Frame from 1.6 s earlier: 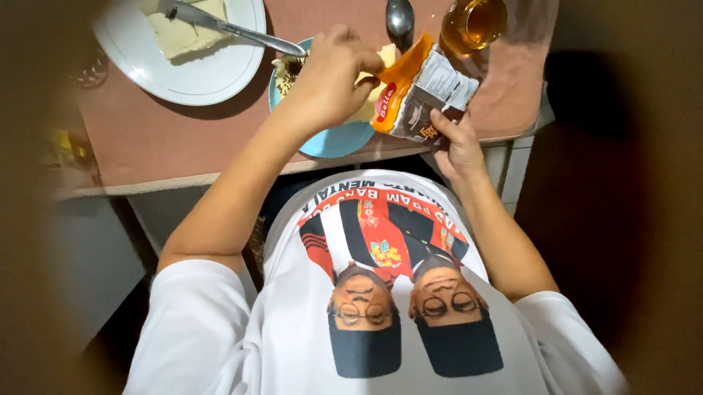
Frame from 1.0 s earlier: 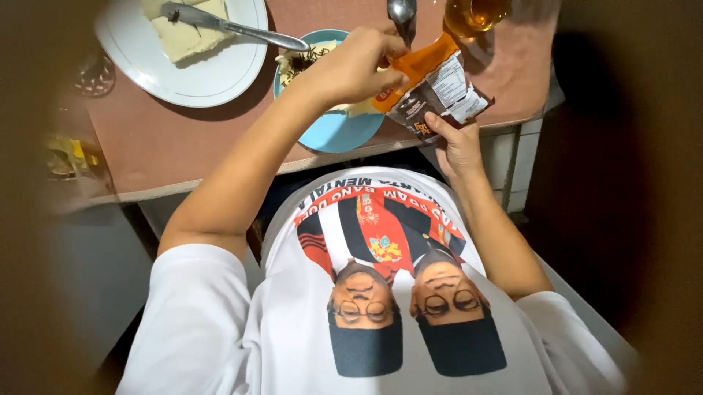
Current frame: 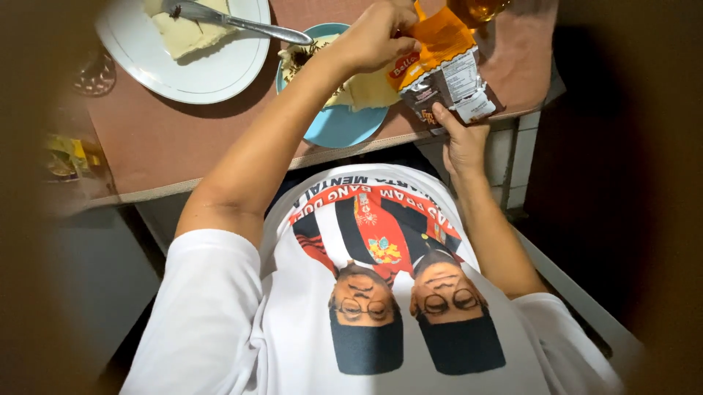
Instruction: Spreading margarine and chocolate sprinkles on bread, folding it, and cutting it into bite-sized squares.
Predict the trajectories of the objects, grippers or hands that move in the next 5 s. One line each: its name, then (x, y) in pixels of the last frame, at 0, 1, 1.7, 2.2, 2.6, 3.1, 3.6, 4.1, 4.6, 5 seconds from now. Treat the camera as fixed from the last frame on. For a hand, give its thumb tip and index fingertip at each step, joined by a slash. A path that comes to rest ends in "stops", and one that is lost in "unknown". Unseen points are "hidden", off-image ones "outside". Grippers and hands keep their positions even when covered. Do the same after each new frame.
orange and brown chocolate sprinkles packet: (442, 68) (446, 80) (446, 89) (442, 98) (444, 80) (446, 73) (458, 101) (464, 93) (452, 104) (439, 95)
left hand: (416, 46)/(405, 42) (427, 53)/(432, 47) (421, 62)/(418, 61) (419, 75)/(425, 71) (419, 55)/(418, 55) (421, 42)/(419, 42) (434, 76)/(427, 78) (436, 64)/(425, 64) (421, 81)/(420, 82) (406, 72)/(407, 75)
right hand: (435, 110)/(452, 84) (438, 120)/(453, 98) (437, 125)/(453, 104) (434, 133)/(450, 112) (435, 117)/(451, 97) (434, 109)/(450, 91) (449, 129)/(465, 109) (453, 123)/(470, 104) (445, 131)/(463, 107) (433, 126)/(447, 105)

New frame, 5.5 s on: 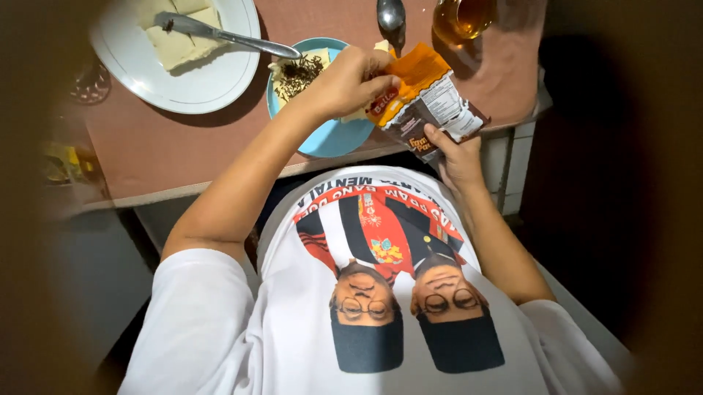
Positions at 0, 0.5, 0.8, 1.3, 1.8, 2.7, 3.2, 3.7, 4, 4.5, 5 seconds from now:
orange and brown chocolate sprinkles packet: (426, 102) (401, 97) (366, 95) (297, 85) (213, 77) (151, 38) (140, 28) (140, 62) (109, 97) (66, 148) (70, 164)
left hand: (395, 83)/(389, 90) (382, 75)/(390, 13) (350, 56)/(361, 11) (260, 94)/outside (194, 57)/(213, 61) (105, 19)/(138, 16) (94, 41)/(39, 16) (170, 124)/(93, 51) (135, 137)/(68, 78) (99, 170)/(64, 147) (81, 181)/(63, 159)
right hand: (429, 128)/(439, 104) (426, 100)/(394, 94) (399, 95)/(374, 105) (336, 93)/(306, 111) (258, 83)/(226, 106) (238, 50)/(218, 48) (233, 25)/(216, 35) (212, 35)/(204, 52) (189, 72)/(189, 89) (131, 115)/(140, 126) (150, 161)/(152, 152)

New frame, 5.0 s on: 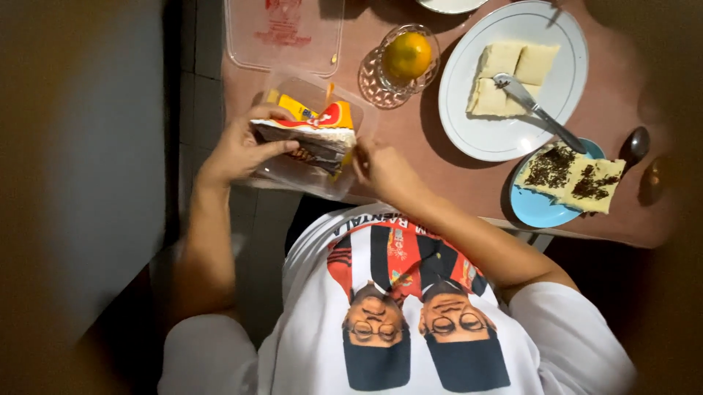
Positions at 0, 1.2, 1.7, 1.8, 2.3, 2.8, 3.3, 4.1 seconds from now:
orange and brown chocolate sprinkles packet: (310, 136) (313, 124) (322, 124) (322, 121) (322, 122) (329, 127) (270, 92) (270, 92)
silver butter knife: (540, 113) (540, 113) (540, 113) (540, 113) (540, 113) (540, 113) (540, 113) (477, 84)
left hand: (292, 147)/(289, 122) (310, 115)/(289, 95) (308, 108)/(292, 85) (306, 107)/(289, 85) (300, 120)/(295, 94) (336, 129)/(332, 100) (395, 135)/(403, 101) (437, 147)/(453, 116)
right hand: (355, 158)/(357, 152) (340, 135)/(346, 120) (354, 126)/(345, 103) (354, 123)/(345, 101) (346, 111)/(345, 98) (359, 136)/(365, 118) (437, 130)/(447, 112) (471, 120)/(480, 85)

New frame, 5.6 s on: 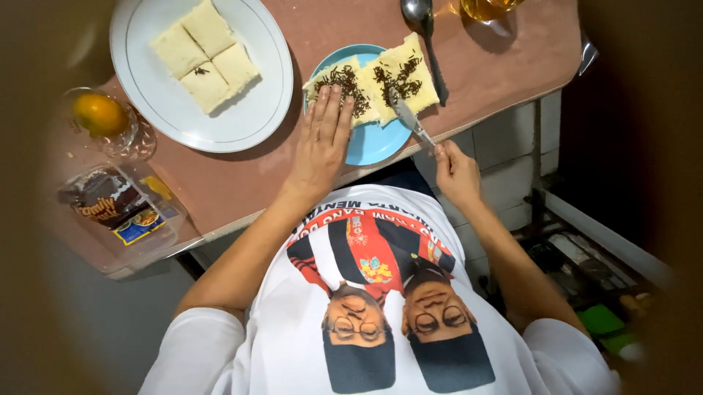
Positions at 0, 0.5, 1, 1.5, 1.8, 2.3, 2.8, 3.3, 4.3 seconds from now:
silver butter knife: (423, 135) (421, 137) (418, 122) (430, 132) (429, 132) (253, 98) (205, 84) (209, 89) (240, 96)
left hand: (346, 127)/(347, 99) (347, 125)/(354, 94) (345, 125)/(355, 92) (345, 125)/(356, 93) (339, 125)/(350, 93) (294, 141)/(269, 108) (278, 140)/(246, 106) (284, 136)/(254, 102) (346, 161)/(329, 126)
right hand: (439, 146)/(435, 148) (437, 151)/(438, 153) (432, 138)/(435, 142) (439, 144)/(443, 148) (444, 145)/(444, 147) (331, 109)/(323, 93) (293, 98)/(282, 75) (289, 101)/(280, 79) (421, 77)/(424, 68)

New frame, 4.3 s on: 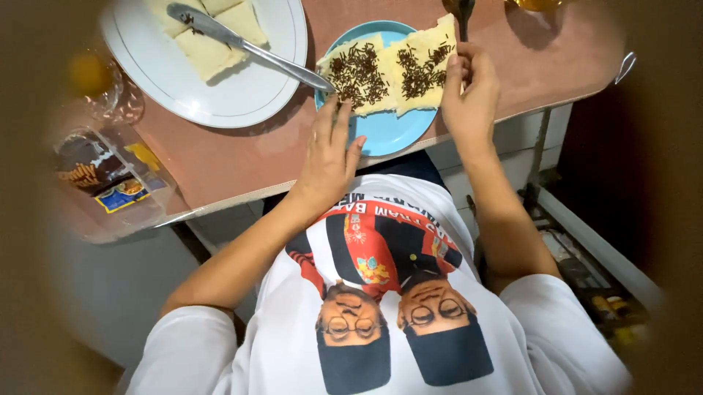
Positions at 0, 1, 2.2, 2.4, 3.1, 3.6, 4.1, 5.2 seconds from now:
buttered bread with chocolate sprinkles: (389, 72) (399, 65) (370, 70) (370, 72) (380, 80) (377, 82) (383, 83) (390, 69)
left hand: (362, 141)/(348, 102) (359, 116)/(345, 89) (351, 118)/(345, 85) (351, 119)/(344, 86) (360, 122)/(362, 78) (360, 114)/(361, 74) (377, 112)/(364, 77) (377, 114)/(368, 79)
right hand: (451, 56)/(455, 47) (460, 50)/(459, 44) (385, 78)/(401, 54) (384, 80)/(396, 68) (402, 89)/(417, 50) (399, 94)/(411, 51) (444, 105)/(455, 95) (412, 76)/(427, 70)

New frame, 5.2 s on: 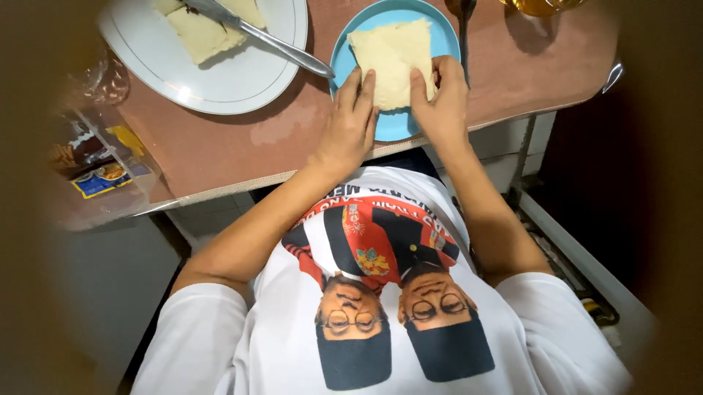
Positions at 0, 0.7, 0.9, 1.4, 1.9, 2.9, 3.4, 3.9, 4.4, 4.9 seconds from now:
silver butter knife: (258, 33) (223, 21) (226, 18) (228, 13) (393, 69) (429, 69) (428, 70) (424, 67) (428, 84) (434, 95)
buttered bread with chocolate sprinkles: (391, 63) (408, 67) stops
left hand: (376, 109)/(369, 72) (299, 107)/(285, 75) (261, 100)/(244, 64) (249, 94)/(224, 51) (341, 120)/(348, 82) (398, 105)/(400, 59) stops
right hand: (413, 71)/(428, 66) (288, 58)/(286, 27) (279, 50)/(273, 23) (301, 62)/(284, 30) (402, 111)/(405, 74) (421, 136)/(425, 82) (421, 139)/(424, 86) (417, 138)/(422, 78) (424, 149)/(426, 96) (426, 158)/(432, 104)

